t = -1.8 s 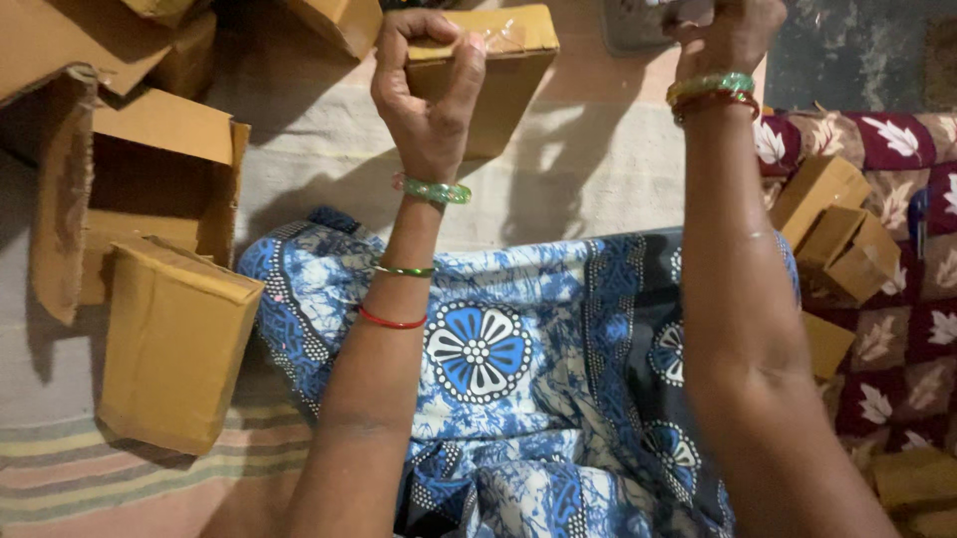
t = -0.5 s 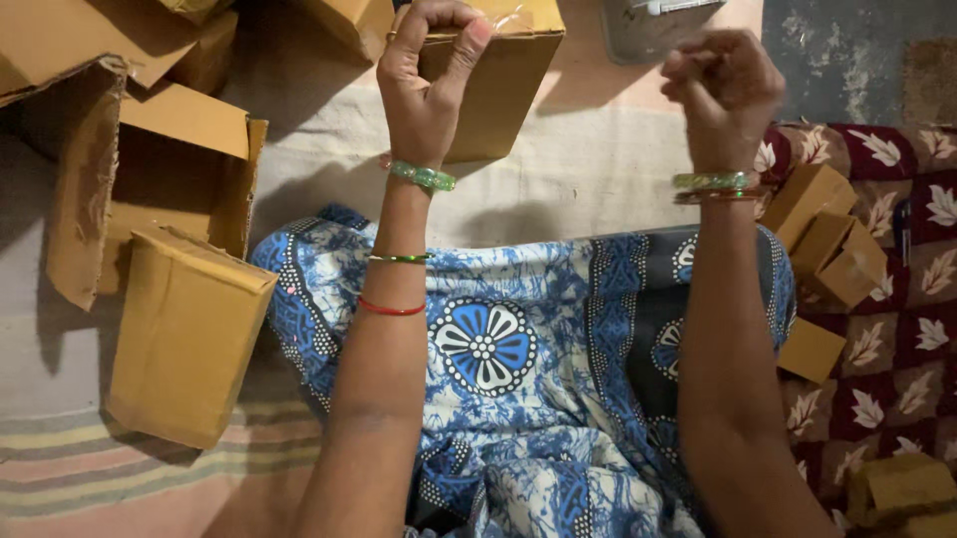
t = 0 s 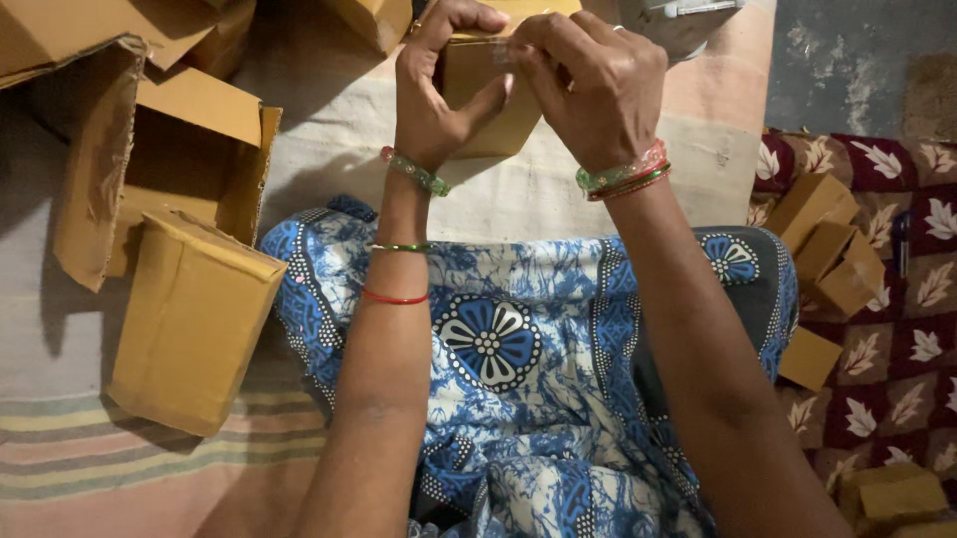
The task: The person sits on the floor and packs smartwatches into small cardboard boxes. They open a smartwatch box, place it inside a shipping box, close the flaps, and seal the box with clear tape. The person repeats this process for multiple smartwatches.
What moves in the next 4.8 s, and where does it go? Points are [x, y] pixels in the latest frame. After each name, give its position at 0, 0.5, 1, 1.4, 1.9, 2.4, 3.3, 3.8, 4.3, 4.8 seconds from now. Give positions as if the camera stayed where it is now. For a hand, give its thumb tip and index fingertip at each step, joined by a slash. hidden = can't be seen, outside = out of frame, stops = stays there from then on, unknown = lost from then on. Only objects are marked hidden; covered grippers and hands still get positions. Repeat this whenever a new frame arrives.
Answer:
flat brown cardboard box: [496, 78] [497, 76] [480, 92] [528, 82] [546, 103] [535, 110] [550, 71] [542, 72] [549, 87] [551, 132]
left hand: [506, 72]/[490, 35] [476, 31]/[459, 12] [430, 23]/[449, 12] [496, 48]/outside [489, 97]/[480, 92] [467, 106]/[439, 98] [397, 90]/[396, 78] [431, 50]/[437, 33] [458, 62]/[460, 60] [456, 104]/[462, 108]
right hand: [520, 46]/[527, 43] [531, 61]/outside [467, 69]/[460, 28] [555, 55]/[573, 11] [630, 118]/[645, 86] [612, 122]/[629, 81] [693, 96]/[685, 92] [629, 89]/[634, 72] [616, 106]/[634, 82] [612, 147]/[636, 118]

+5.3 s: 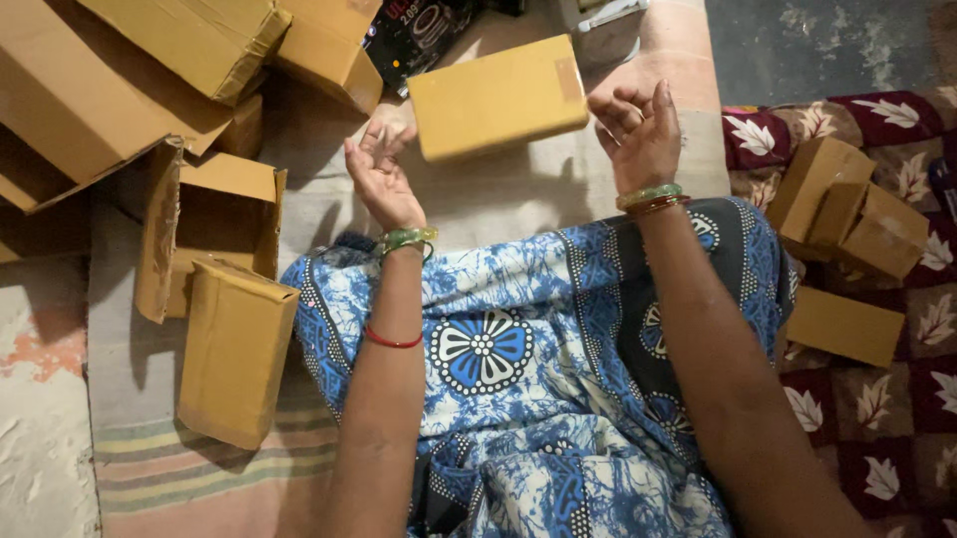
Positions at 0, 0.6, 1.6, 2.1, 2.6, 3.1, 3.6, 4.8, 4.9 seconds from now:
flat brown cardboard box: [498, 97] [467, 98] [483, 108] [690, 120] [838, 220] hidden hidden hidden hidden
left hand: [352, 150]/[375, 121] [377, 104]/[380, 89] [402, 101]/[409, 94] [396, 113]/[405, 117] [399, 105]/[404, 100] [396, 86]/[405, 86] [406, 71]/[418, 66] [451, 115]/[459, 114] [447, 120]/[451, 119]
right hand: [664, 87]/[623, 95] [486, 135]/[524, 75] [543, 102]/[580, 74] [760, 126]/[758, 112] [867, 211]/[860, 201] unknown

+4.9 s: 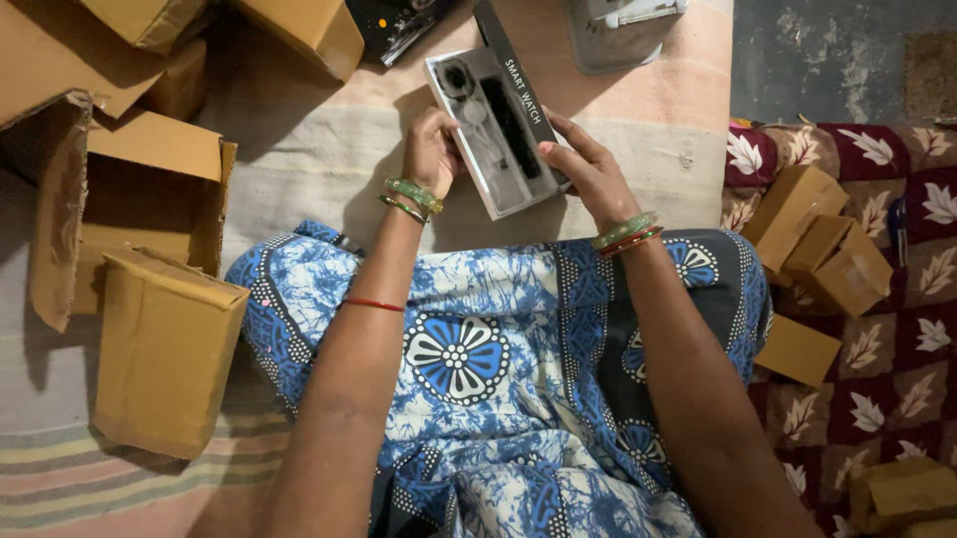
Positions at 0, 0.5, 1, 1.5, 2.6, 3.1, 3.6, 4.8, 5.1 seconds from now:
black Ultra smartwatch box: [520, 93] [550, 93] [562, 92] [562, 92] [540, 93] [535, 85] [491, 91] [474, 118] [483, 116]
white tray with smartwatch: [487, 131] [440, 95] [443, 88] [453, 90] [418, 90] [447, 102] [455, 101] hidden hidden
left hand: [452, 111]/[457, 109] [393, 80]/[408, 75] [398, 75]/[405, 61] [427, 84]/[437, 79] [376, 75]/[386, 87] [409, 86]/[418, 90] [451, 89]/[469, 83] [414, 69]/[411, 67] [421, 71]/[420, 70]
right hand: [551, 148]/[547, 115] [563, 171]/[597, 91] [528, 154]/[556, 99] [469, 197]/[533, 92] [545, 169]/[577, 94] [539, 151]/[580, 90] [494, 186]/[523, 101] [538, 129]/[544, 116] [543, 129]/[541, 125]

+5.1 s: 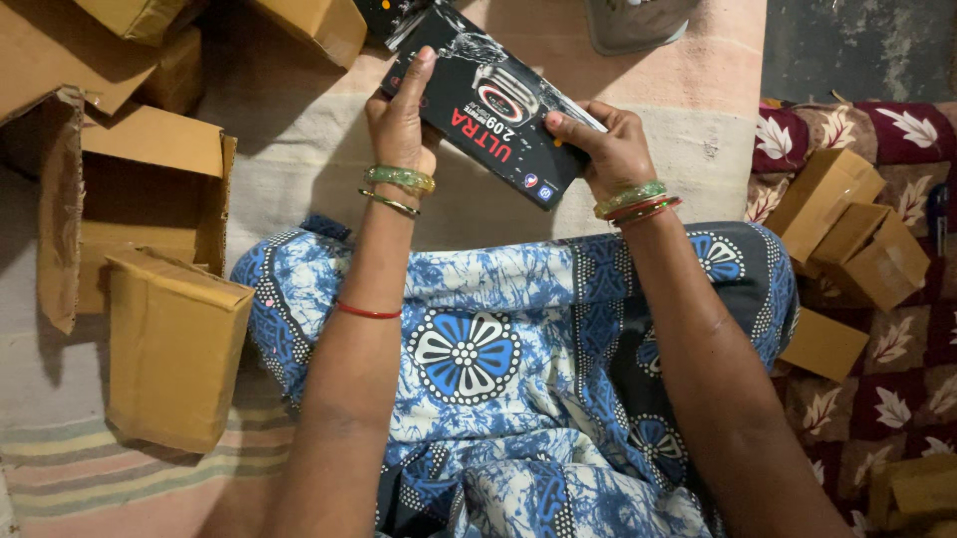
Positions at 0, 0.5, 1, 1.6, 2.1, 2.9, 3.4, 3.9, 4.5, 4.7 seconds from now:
black Ultra smartwatch box: [490, 105] [527, 93] [586, 81] [630, 96] [676, 87] [698, 74] [637, 88] [604, 112] [598, 97] [590, 103]
brown shipping box with flaps: [314, 25] [314, 25] [314, 25] outside [437, 138] [416, 74] [476, 109] [490, 106] [484, 98] [483, 98]
left hand: [426, 58]/[425, 56] [383, 3]/[232, 1] [329, 53]/[227, 22] outside [329, 126]/[294, 108] [283, 71]/[280, 37] [479, 91]/[341, 25] [436, 102]/[425, 53] [419, 108]/[414, 55] [418, 87]/[416, 57]
right hand: [554, 118]/[552, 113] [579, 108]/[582, 101] [638, 112]/[641, 94] [682, 140]/[687, 118] [760, 122]/[732, 87] [790, 95]/[756, 48] [736, 99]/[733, 89] [640, 98]/[671, 75] [626, 90]/outside [617, 88]/outside

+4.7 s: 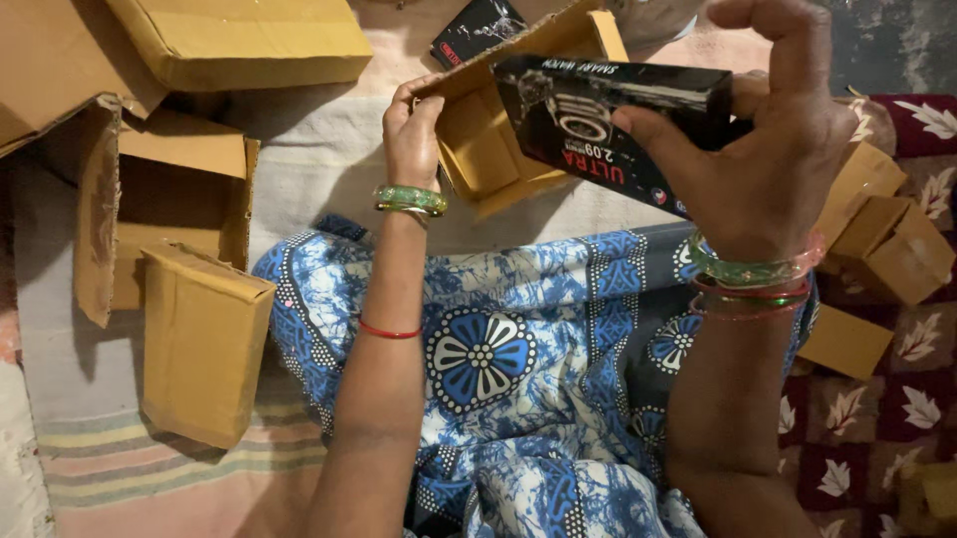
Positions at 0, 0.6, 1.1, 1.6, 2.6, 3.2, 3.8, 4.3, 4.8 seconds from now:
black Ultra smartwatch box: [606, 127] [532, 136] [546, 145] [543, 159] [541, 163] [540, 168] [538, 171] [537, 170] [544, 137]
brown shipping box with flaps: [501, 120] [539, 143] [550, 145] [546, 156] [558, 159] [561, 154] [562, 160] [557, 161] [565, 129]
left hand: [437, 107]/[434, 79] [455, 104]/[450, 90] [449, 106]/[447, 96] [461, 93]/[461, 90] [493, 109]/[487, 90] [477, 88]/[479, 99] [485, 99]/[493, 96] [475, 92]/[484, 92] [440, 72]/[461, 72]
right hand: [632, 111]/[720, 27] [602, 61]/[587, 62] [621, 143]/[641, 107] [623, 133]/[636, 115] [598, 156]/[610, 117] [584, 155]/[621, 127] [594, 140]/[595, 125] [602, 167]/[603, 144] [587, 141]/[608, 23]

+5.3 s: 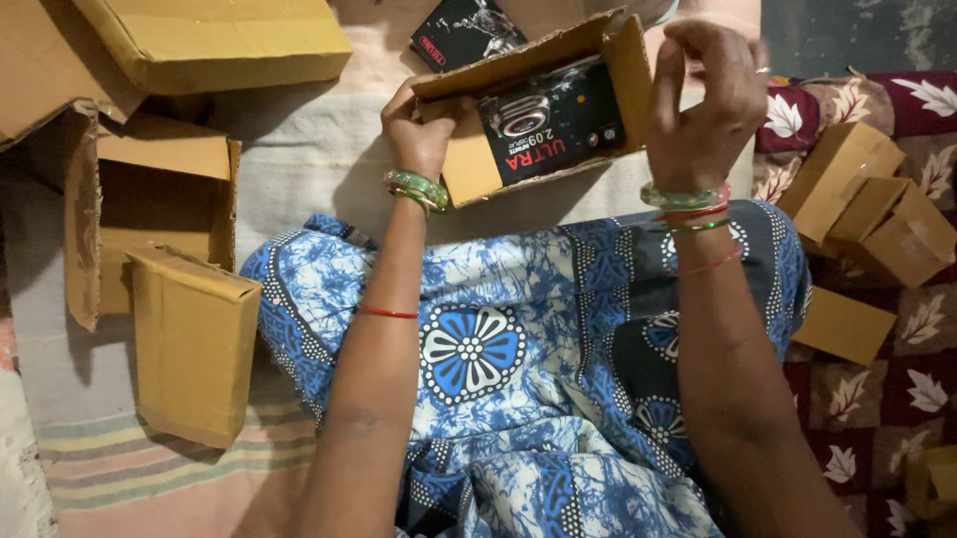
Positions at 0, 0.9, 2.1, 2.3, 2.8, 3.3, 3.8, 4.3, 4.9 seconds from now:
black Ultra smartwatch box: [550, 120] [534, 103] hidden hidden hidden hidden hidden hidden hidden
brown shipping box with flaps: [531, 112] [538, 109] [538, 107] [539, 109] [526, 104] [513, 99] [493, 95] [497, 87] [495, 83]
left hand: [459, 110]/[442, 82] [457, 117]/[450, 72] [491, 121]/[477, 105] [501, 129]/[480, 112] [489, 129]/[495, 86] [498, 115]/[491, 94] [540, 167]/[495, 84] [536, 145]/[491, 75] [543, 145]/[487, 70]
right hand: [657, 49]/[659, 39] [592, 152]/[632, 40] [588, 104]/[627, 48] [584, 104]/[622, 40] [573, 110]/[586, 42] [563, 113]/[572, 50] [571, 80]/[574, 34] unknown

